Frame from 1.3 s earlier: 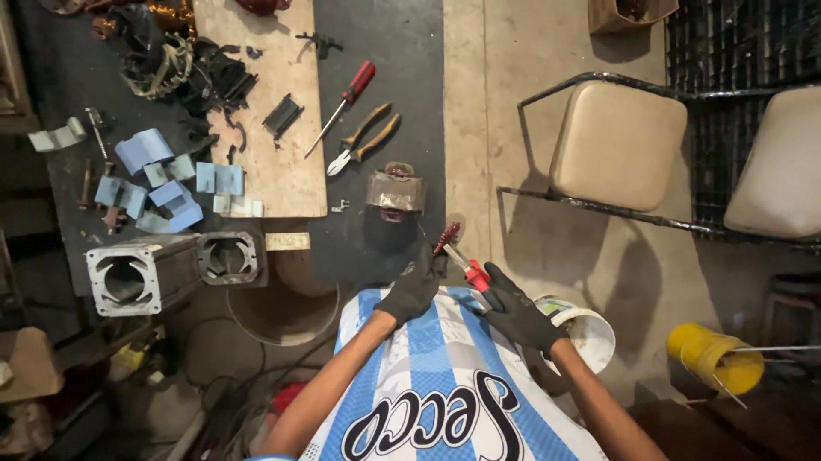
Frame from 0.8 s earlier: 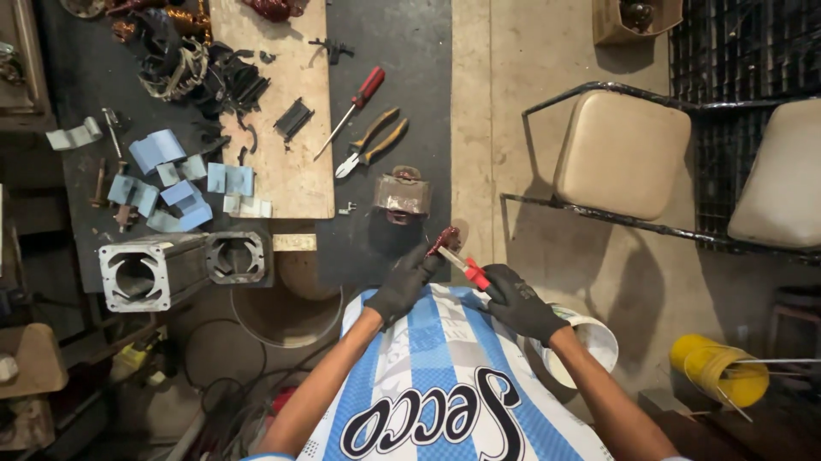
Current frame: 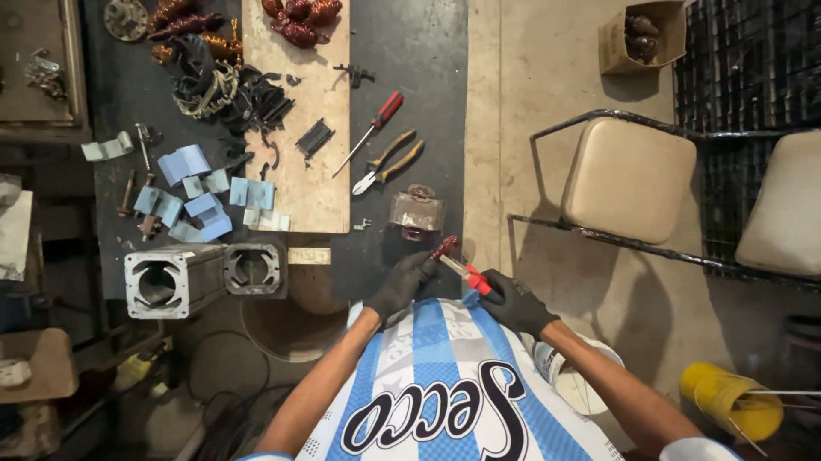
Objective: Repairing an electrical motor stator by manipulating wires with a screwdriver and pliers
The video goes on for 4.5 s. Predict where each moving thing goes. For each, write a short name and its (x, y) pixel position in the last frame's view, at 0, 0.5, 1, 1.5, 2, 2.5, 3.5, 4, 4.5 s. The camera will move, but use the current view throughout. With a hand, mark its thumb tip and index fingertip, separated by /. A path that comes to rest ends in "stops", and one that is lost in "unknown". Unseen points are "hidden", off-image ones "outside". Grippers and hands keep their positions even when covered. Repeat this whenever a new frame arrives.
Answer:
red-handled pliers: (472, 278) (474, 281) (476, 285) (470, 285) (512, 262) (421, 118) (430, 129) stops
small copper wire bundle: (445, 247) (448, 244) (450, 244) (447, 245) (438, 249) (426, 262) (432, 277) stops
left hand: (438, 259)/(444, 266) (438, 256)/(442, 268) (438, 266)/(443, 270) (438, 265)/(438, 270) (430, 258)/(434, 266) (430, 270)/(418, 282) (451, 283)/(451, 271) (441, 283)/(435, 289) (424, 266)/(421, 277)
right hand: (482, 303)/(477, 283) (483, 311)/(474, 269) (485, 318)/(475, 274) (485, 314)/(476, 285) (520, 287)/(514, 261) (420, 142)/(437, 119) (438, 288)/(427, 266) (445, 281)/(432, 268) (435, 266)/(428, 269)

